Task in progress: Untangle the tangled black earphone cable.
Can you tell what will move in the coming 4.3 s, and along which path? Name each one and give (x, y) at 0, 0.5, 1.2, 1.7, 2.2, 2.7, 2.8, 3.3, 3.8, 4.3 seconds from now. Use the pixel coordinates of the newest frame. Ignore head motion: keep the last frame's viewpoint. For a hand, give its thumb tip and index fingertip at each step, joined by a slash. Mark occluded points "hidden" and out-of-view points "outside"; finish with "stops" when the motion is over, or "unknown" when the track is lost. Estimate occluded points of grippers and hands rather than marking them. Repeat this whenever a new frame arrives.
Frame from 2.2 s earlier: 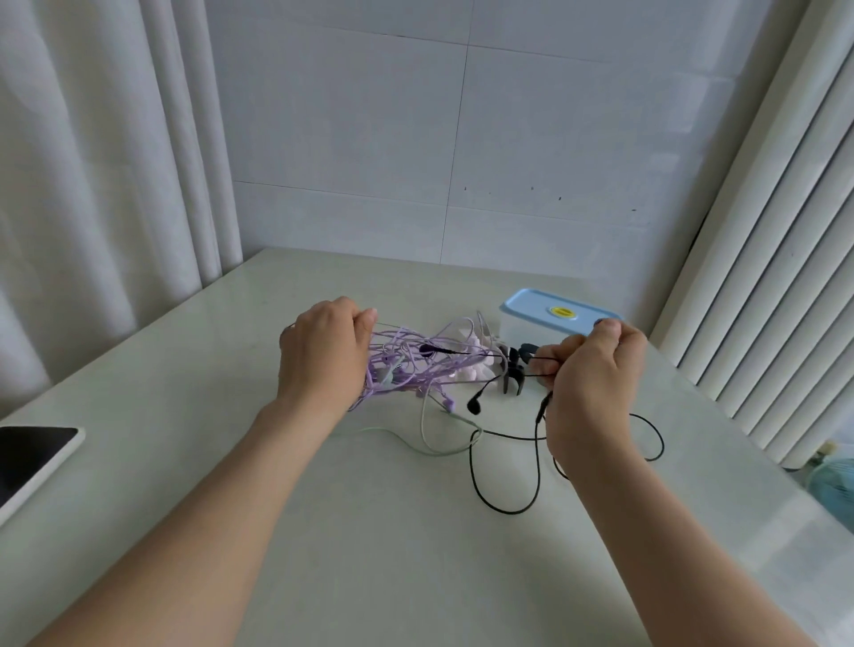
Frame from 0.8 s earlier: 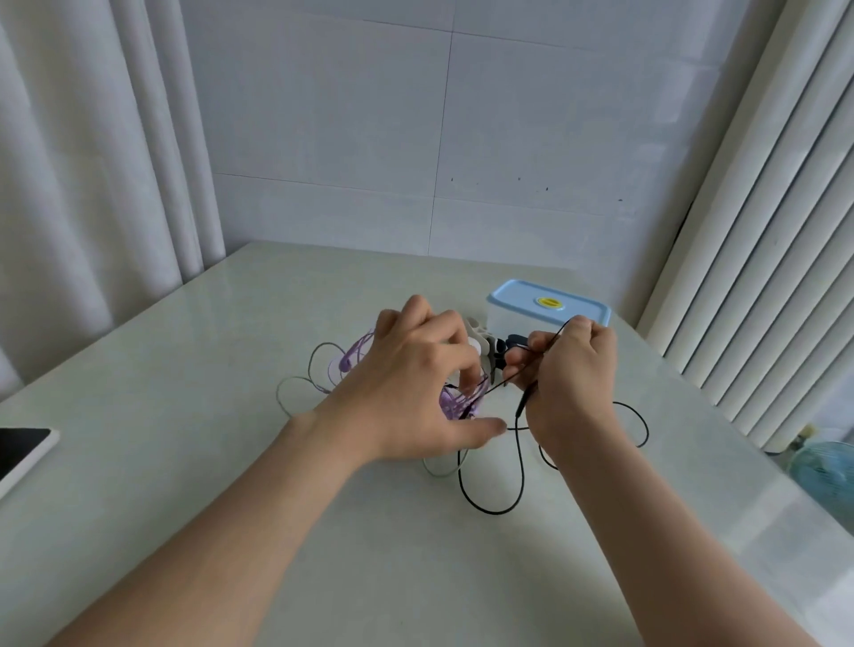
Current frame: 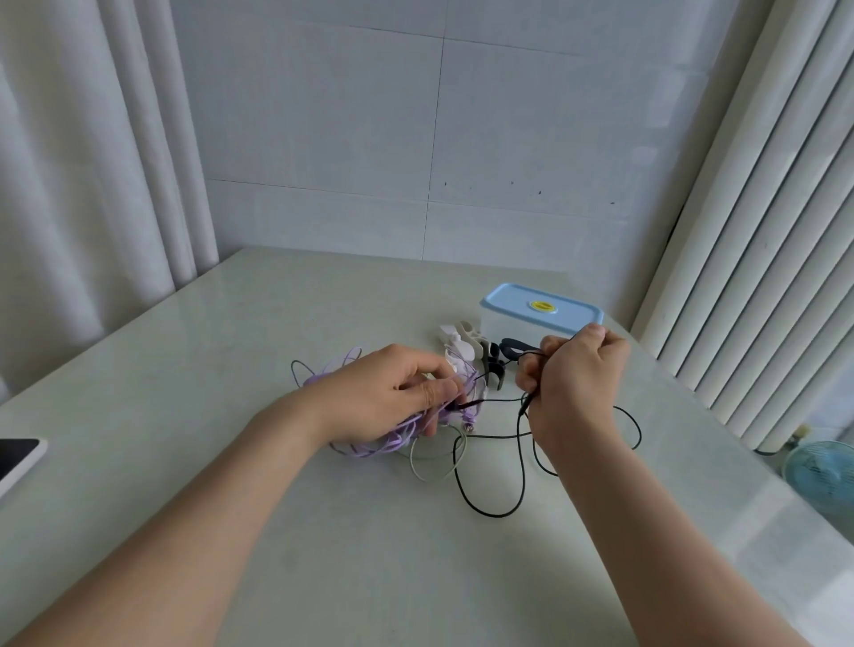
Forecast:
black earphones: (520, 420) (525, 431) (513, 444) (507, 454) (510, 457) (511, 439) (519, 447) (516, 467) (490, 447) (480, 447)
tangled purple and green earphones: (400, 420) (419, 384) (409, 386) (389, 394) (394, 397) (361, 353) (359, 349) (343, 351) (375, 371) (368, 352)
left hand: (465, 381)/(461, 402) (424, 382)/(417, 362) (413, 373)/(414, 357) (428, 374)/(421, 360) (414, 353)/(434, 342) (306, 330)/(332, 297) (299, 342)/(324, 294) (443, 460)/(439, 438) (381, 307)/(390, 340) (402, 362)/(396, 364)
right hand: (596, 333)/(575, 333) (504, 333)/(512, 358) (464, 347)/(446, 357) (433, 372)/(431, 406) (452, 352)/(457, 395) (488, 329)/(490, 372) (492, 346)/(516, 382) (463, 427)/(470, 431) (470, 394)/(486, 412) (468, 370)/(486, 407)

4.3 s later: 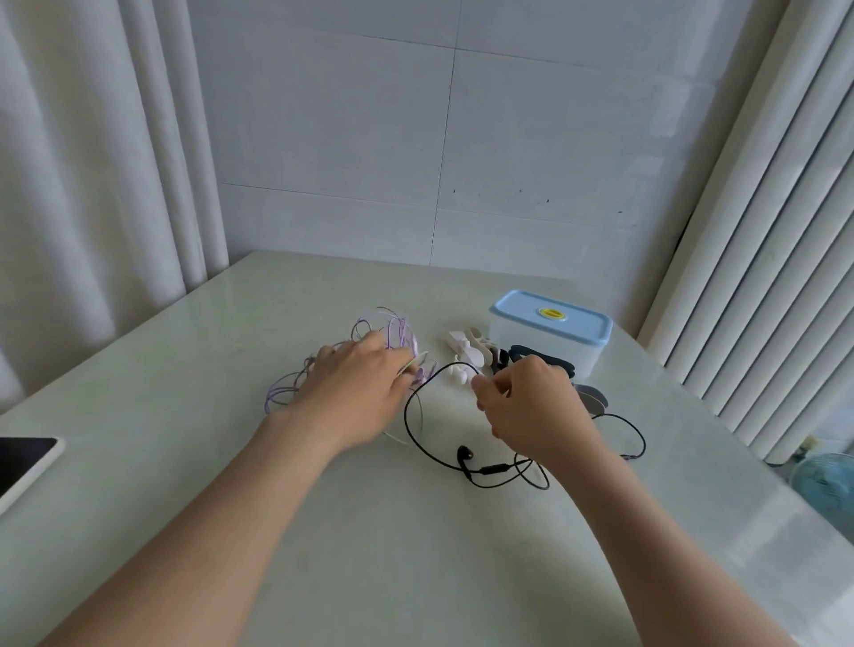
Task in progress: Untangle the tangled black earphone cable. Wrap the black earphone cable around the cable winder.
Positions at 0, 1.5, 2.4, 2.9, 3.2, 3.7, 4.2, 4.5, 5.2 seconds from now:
black earphones: (491, 454) (542, 439) (518, 458) (512, 451) (502, 449) (498, 439) (487, 451) (484, 451) (486, 440)
tangled purple and green earphones: (380, 358) (316, 367) stops
gray cable winder: (590, 399) (590, 399) (590, 399) (541, 369) (495, 366) (459, 327) (464, 338) (472, 342) (459, 343)
left hand: (414, 368)/(407, 370) (541, 434)/(528, 446) (488, 385)/(508, 397) (482, 357)/(492, 357) (459, 335)/(482, 373) (438, 323)/(460, 341) (467, 347)/(478, 346) (473, 374)/(491, 351) (452, 326)/(472, 350)
right hand: (479, 376)/(497, 413) (641, 435)/(643, 428) (603, 380)/(583, 366) (552, 378)/(548, 354) (482, 365)/(480, 344) (477, 316)/(469, 297) (474, 329)/(465, 325) (475, 349)/(462, 342) (486, 348)/(479, 348)

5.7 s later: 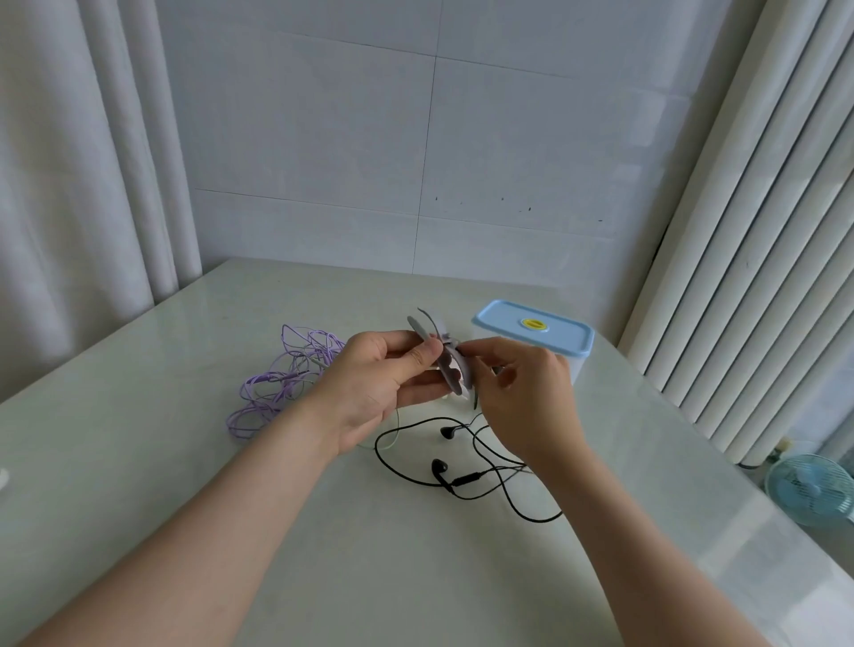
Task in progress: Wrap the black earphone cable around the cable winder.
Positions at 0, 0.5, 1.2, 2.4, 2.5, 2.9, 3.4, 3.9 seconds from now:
black earphones: (470, 456) (475, 480) (487, 445) (473, 446) (476, 436) (491, 425) (465, 433) (479, 430)
gray cable winder: (444, 355) (414, 342) (450, 365) (432, 356) (441, 364) (453, 381) (424, 339) (450, 371)
left hand: (435, 345)/(452, 351) (414, 331)/(415, 335) (450, 367)/(462, 372) (430, 344)/(432, 343) (439, 355)/(446, 354) (446, 388)/(466, 379) (417, 330)/(428, 336) (449, 363)/(447, 365)
right hand: (475, 363)/(453, 353) (437, 393)/(430, 414) (497, 337)/(499, 369) (463, 352)/(460, 392) (476, 334)/(467, 374) (507, 325)/(501, 357) (455, 388)/(441, 403) (465, 377)/(459, 406)

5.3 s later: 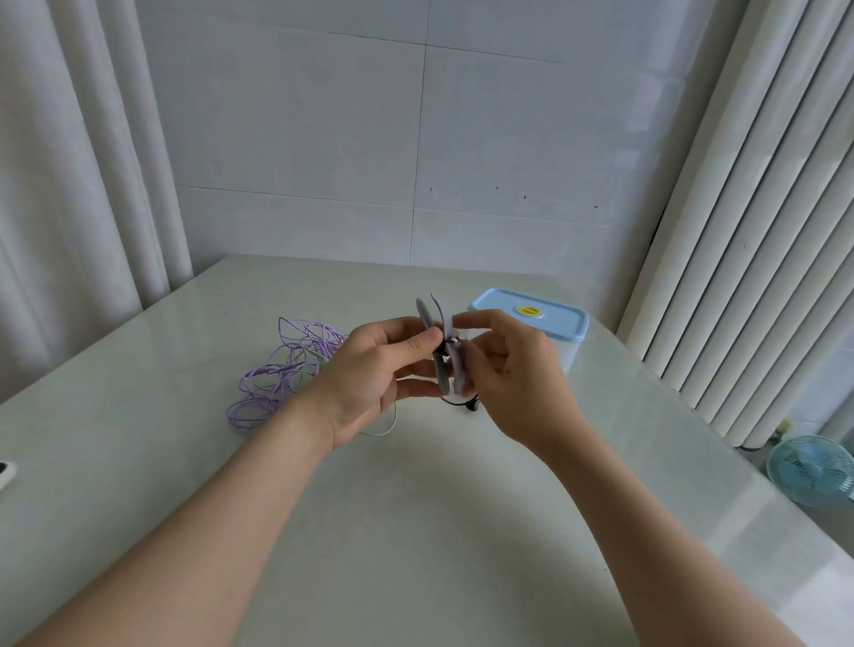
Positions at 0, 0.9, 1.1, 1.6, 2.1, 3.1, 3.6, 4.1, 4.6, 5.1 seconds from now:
black earphones: (460, 387) (483, 396) (485, 404) (501, 391) (470, 387) (491, 387) (473, 392) (483, 394) (490, 392) (450, 365)
gray cable winder: (443, 344) (440, 358) (445, 359) (464, 369) (432, 328) (456, 367) (434, 317) (446, 355) (458, 368) (393, 308)
left hand: (436, 333)/(452, 341) (445, 336)/(448, 345) (461, 362)/(454, 348) (454, 373)/(469, 355) (426, 315)/(426, 319) (452, 374)/(464, 357) (430, 324)/(433, 314) (447, 355)/(446, 345) (445, 374)/(469, 364) (383, 302)/(407, 301)
right hand: (467, 346)/(454, 330) (480, 341)/(462, 358) (481, 335)/(463, 358) (495, 313)/(509, 331) (465, 363)/(461, 388) (488, 324)/(481, 314) (473, 360)/(461, 381) (490, 324)/(481, 348) (497, 330)/(486, 330) (473, 380)/(455, 390)

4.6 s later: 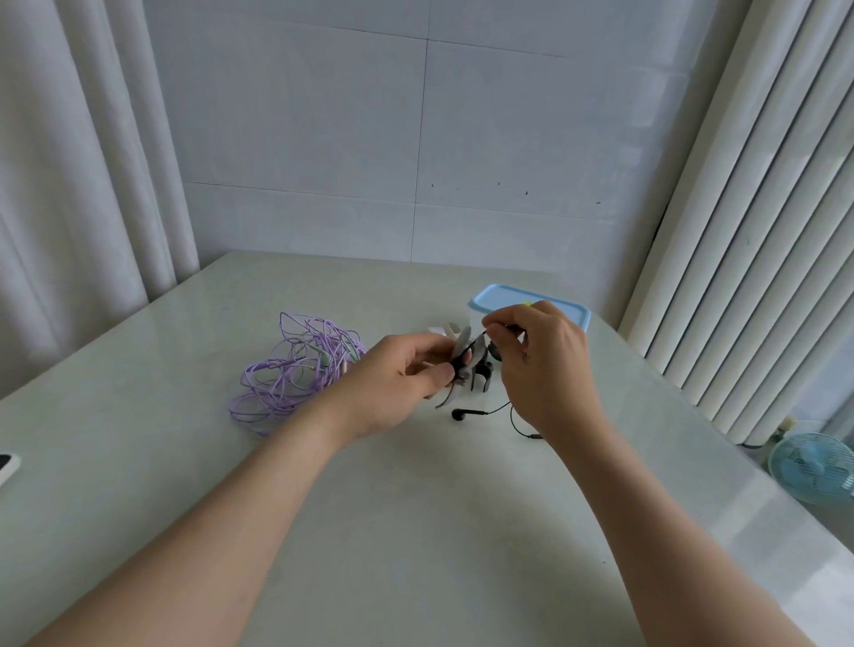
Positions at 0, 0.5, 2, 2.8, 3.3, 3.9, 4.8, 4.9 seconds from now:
black earphones: (491, 387) (451, 360) (417, 387) (496, 404) (490, 398) (492, 398) (478, 358) (476, 361)
gray cable winder: (459, 363) (394, 303) (407, 296) (462, 370) (453, 337) (441, 344) (470, 369) (469, 369)
left hand: (446, 368)/(469, 359) (384, 296)/(408, 296) (409, 299)/(413, 287) (459, 382)/(465, 367) (445, 344)/(453, 331) (442, 343)/(441, 339) (460, 372)/(479, 358) (458, 372)/(477, 357)
right hand: (498, 324)/(487, 325) (474, 375)/(456, 385) (431, 377)/(430, 324) (503, 329)/(496, 322) (482, 347)/(471, 356) (465, 344)/(461, 364) (504, 301)/(506, 324) (499, 304)/(502, 326)

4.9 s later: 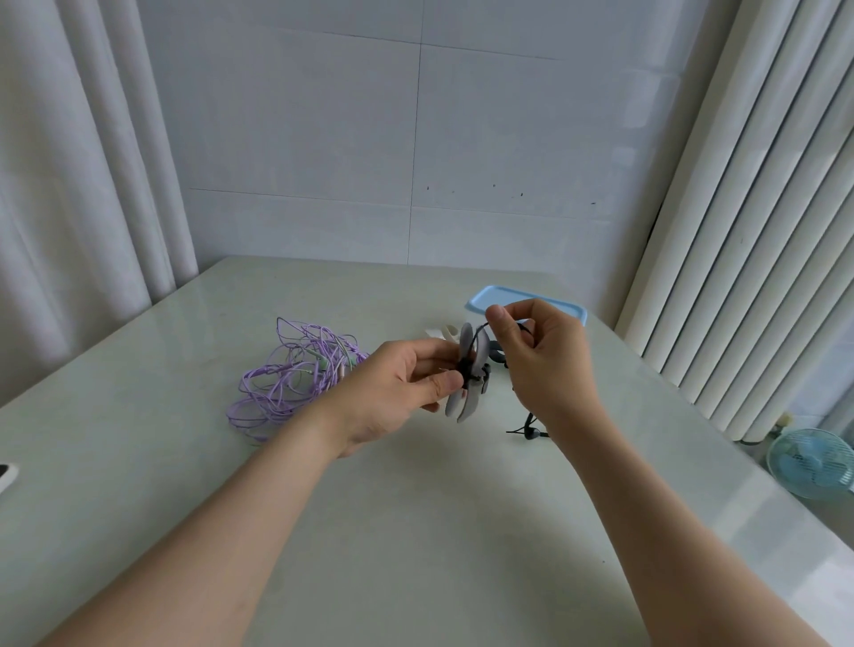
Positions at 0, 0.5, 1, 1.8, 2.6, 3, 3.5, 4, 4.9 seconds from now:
black earphones: (474, 363) (460, 346) (437, 332) (466, 355) (453, 344) (422, 339) (441, 354) (477, 363) (432, 357)
gray cable winder: (467, 371) (452, 336) (427, 323) (448, 363) (451, 338) (390, 308) (418, 335) (467, 374) (414, 344)
left hand: (456, 374)/(474, 359) (441, 342)/(452, 336) (430, 333)/(421, 323) (440, 365)/(450, 368) (443, 325)/(454, 329) (380, 291)/(393, 298) (430, 325)/(415, 331) (470, 358)/(476, 361) (422, 328)/(408, 332)
right hand: (495, 305)/(499, 327) (485, 346)/(465, 357) (440, 357)/(443, 388) (503, 322)/(499, 338) (480, 356)/(472, 378) (466, 382)/(449, 404) (456, 357)/(468, 395) (511, 312)/(507, 344) (460, 339)/(470, 390)

